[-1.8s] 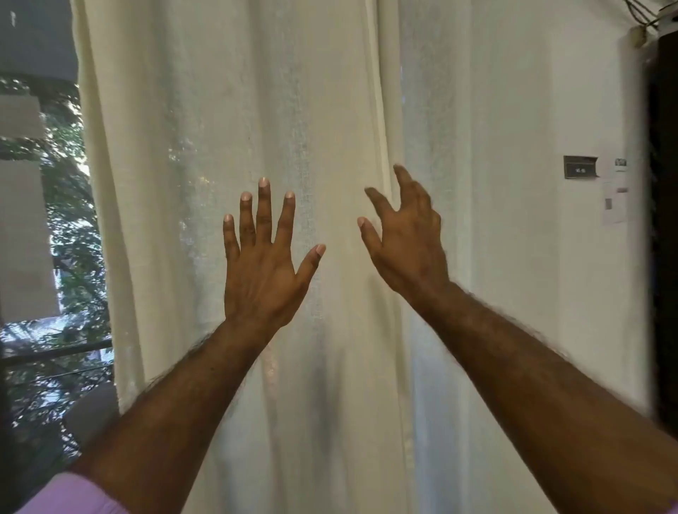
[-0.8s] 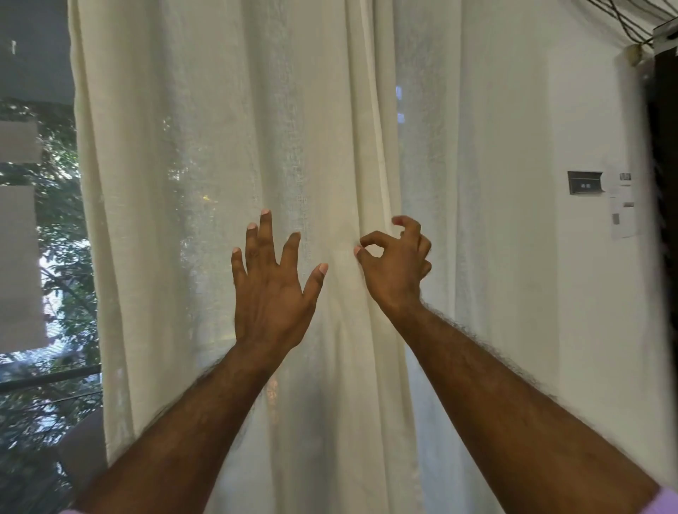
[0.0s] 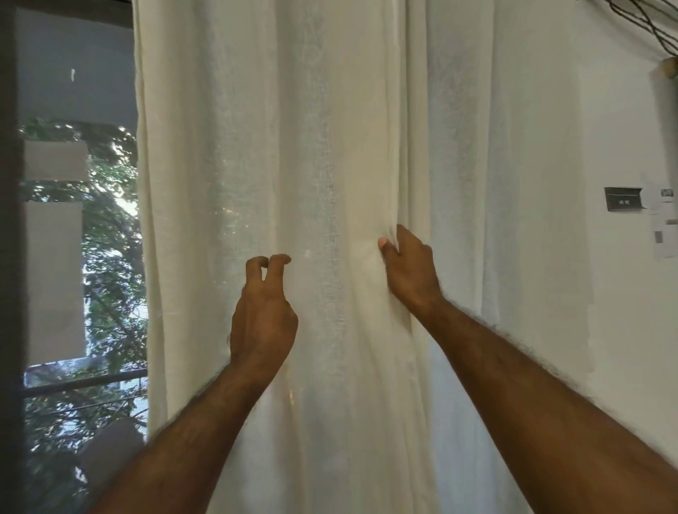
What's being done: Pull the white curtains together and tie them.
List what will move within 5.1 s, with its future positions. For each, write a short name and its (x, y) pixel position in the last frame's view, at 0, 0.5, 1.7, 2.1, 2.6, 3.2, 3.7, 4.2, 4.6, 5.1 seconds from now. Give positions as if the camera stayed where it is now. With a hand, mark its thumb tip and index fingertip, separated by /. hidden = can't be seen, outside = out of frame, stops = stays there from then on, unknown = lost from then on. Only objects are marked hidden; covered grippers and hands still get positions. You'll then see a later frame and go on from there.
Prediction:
white curtain: (281, 244) (137, 262) (231, 216) (169, 218) (48, 204) (117, 307) (169, 400) (185, 432) (202, 422) (205, 419)
left hand: (272, 304)/(283, 257) (144, 279)/(143, 260) (255, 277)/(258, 267) (166, 283)/(174, 250) (98, 288)/(69, 245) (177, 345)/(166, 321) (179, 507)/(191, 435) (218, 478)/(208, 447) (199, 484)/(199, 458) outside/(187, 504)
right hand: (384, 239)/(381, 238) (153, 230)/(156, 232) (233, 218)/(254, 221) (193, 244)/(204, 236) (62, 217)/(100, 235) (160, 313)/(148, 327) (188, 428)/(196, 406) outside/(213, 482) outside outside

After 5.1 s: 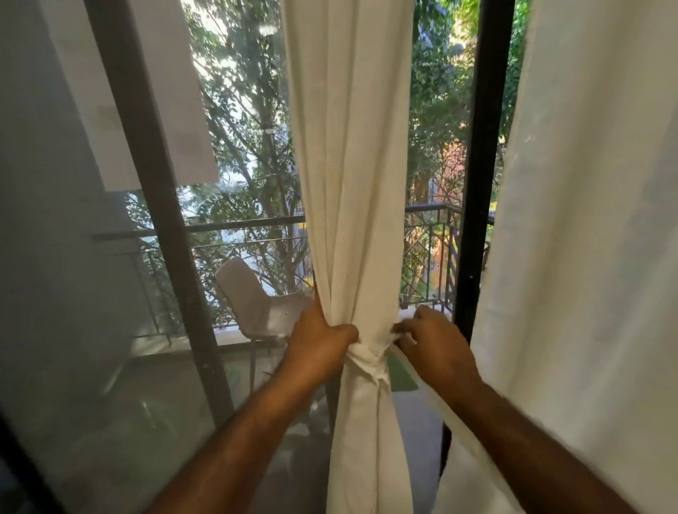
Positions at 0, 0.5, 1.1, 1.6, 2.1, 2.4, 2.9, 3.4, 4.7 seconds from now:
white curtain: (355, 233) (329, 219) (345, 224) (346, 225) (358, 218) (356, 213) (362, 208) (381, 186) hidden
white curtain: (583, 254) (583, 254) (583, 254) (583, 254) (583, 254) (583, 254) (583, 254) (583, 254) outside
left hand: (353, 333)/(346, 300) (332, 318)/(320, 318) (345, 303)/(332, 299) (338, 336)/(339, 314) (363, 331)/(367, 332) (357, 356)/(380, 333) (353, 328)/(364, 312) (389, 301)/(349, 264) outside
right hand: (398, 332)/(394, 333) (344, 313)/(330, 312) (370, 334)/(366, 337) (370, 339)/(362, 314) (363, 334)/(373, 304) (364, 333)/(369, 308) (394, 380)/(389, 375) (418, 358)/(411, 350) outside

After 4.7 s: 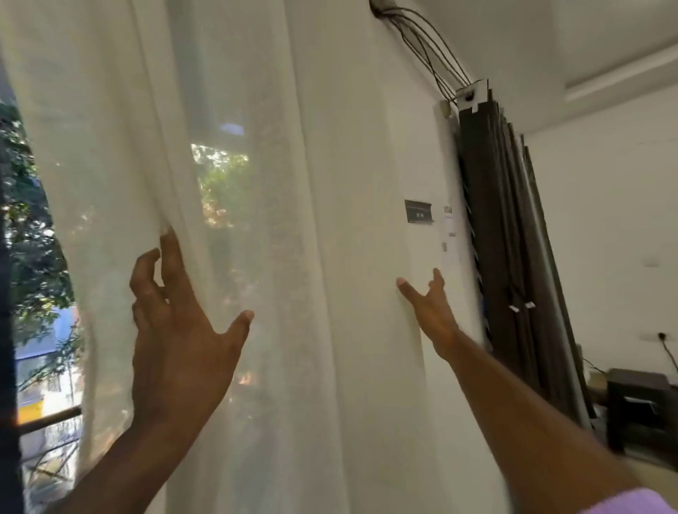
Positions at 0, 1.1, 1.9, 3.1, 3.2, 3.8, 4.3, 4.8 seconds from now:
white curtain: (238, 254) outside outside hidden hidden outside outside outside
left hand: (254, 313)/(168, 229) (15, 255)/(19, 226) (118, 232)/(79, 203) outside outside outside outside outside
right hand: (398, 278)/(434, 270) (124, 174)/(89, 179) (102, 171)/(145, 214) outside outside outside outside outside

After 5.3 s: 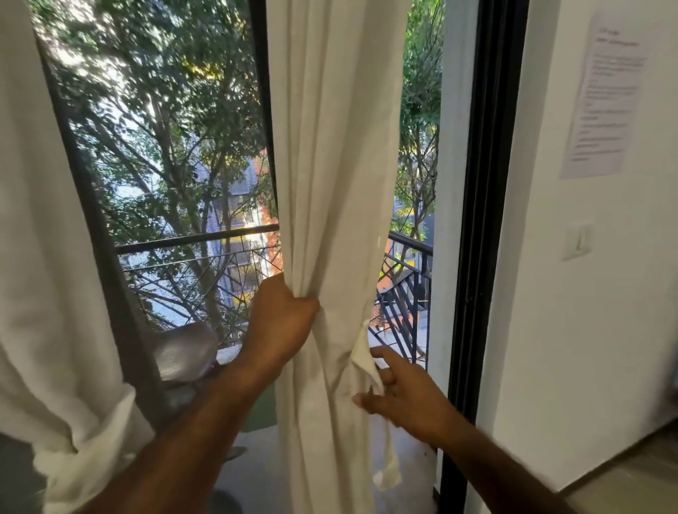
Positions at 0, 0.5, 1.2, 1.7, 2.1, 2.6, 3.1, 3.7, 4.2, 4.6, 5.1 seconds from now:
white curtain: (331, 244) (354, 251) (324, 251) (309, 250) (308, 245) (307, 242) (319, 242) (328, 239) (338, 246) (333, 247) (362, 238)
left hand: (309, 300)/(319, 284) (360, 323)/(318, 271) (318, 298)/(285, 314) (323, 356)/(319, 333) (304, 310)/(299, 307) (321, 326)/(329, 315) (334, 331)/(337, 324) (352, 330)/(331, 302) (364, 334)/(337, 297) (363, 338)/(336, 300) (361, 320)/(333, 300)
right hand: (354, 398)/(357, 365) (372, 289)/(359, 283) (348, 337)/(340, 316) (337, 340)/(333, 313) (334, 331)/(324, 313) (338, 337)/(331, 313) (357, 329)/(349, 318) (354, 339)/(352, 319) (359, 348)/(363, 327) (361, 353)/(362, 331) (390, 313)/(395, 301)

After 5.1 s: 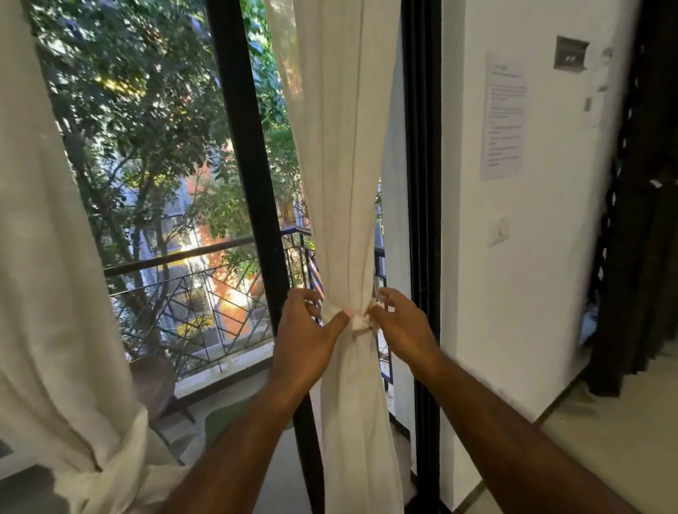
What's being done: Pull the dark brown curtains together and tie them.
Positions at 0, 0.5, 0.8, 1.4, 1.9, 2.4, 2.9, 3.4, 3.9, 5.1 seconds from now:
white curtain: (345, 238) (369, 193) hidden hidden hidden hidden hidden hidden hidden hidden
dark brown curtain: (634, 212) (634, 212) (634, 212) (634, 212) (634, 212) (634, 212) (660, 95) (666, 72) outside (669, 95)
left hand: (350, 309)/(322, 296) (472, 221)/(466, 232) (615, 190)/(604, 201) outside outside outside (659, 118)/(677, 93) (643, 114)/(638, 109) (638, 107)/(638, 101) (661, 108)/(667, 93)
right hand: (370, 301)/(371, 292) (517, 242)/(510, 253) (662, 191)/(647, 200) outside outside outside outside outside/(674, 85) outside (676, 77)/(658, 80)

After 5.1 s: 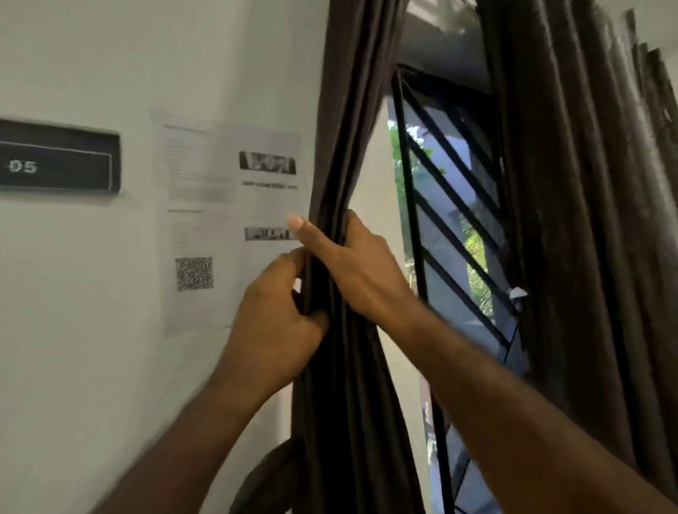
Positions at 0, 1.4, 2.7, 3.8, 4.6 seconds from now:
dark brown curtain: (337, 265) (423, 358) (438, 333) (388, 336) (386, 338)
left hand: (330, 301)/(333, 258) (404, 438)/(420, 428) (496, 407)/(461, 381) (404, 416)/(411, 395) (412, 414)/(407, 395)
right hand: (292, 216)/(307, 223) (427, 487)/(428, 449) (463, 415)/(428, 411) (460, 458)/(457, 403) (431, 409)/(420, 410)

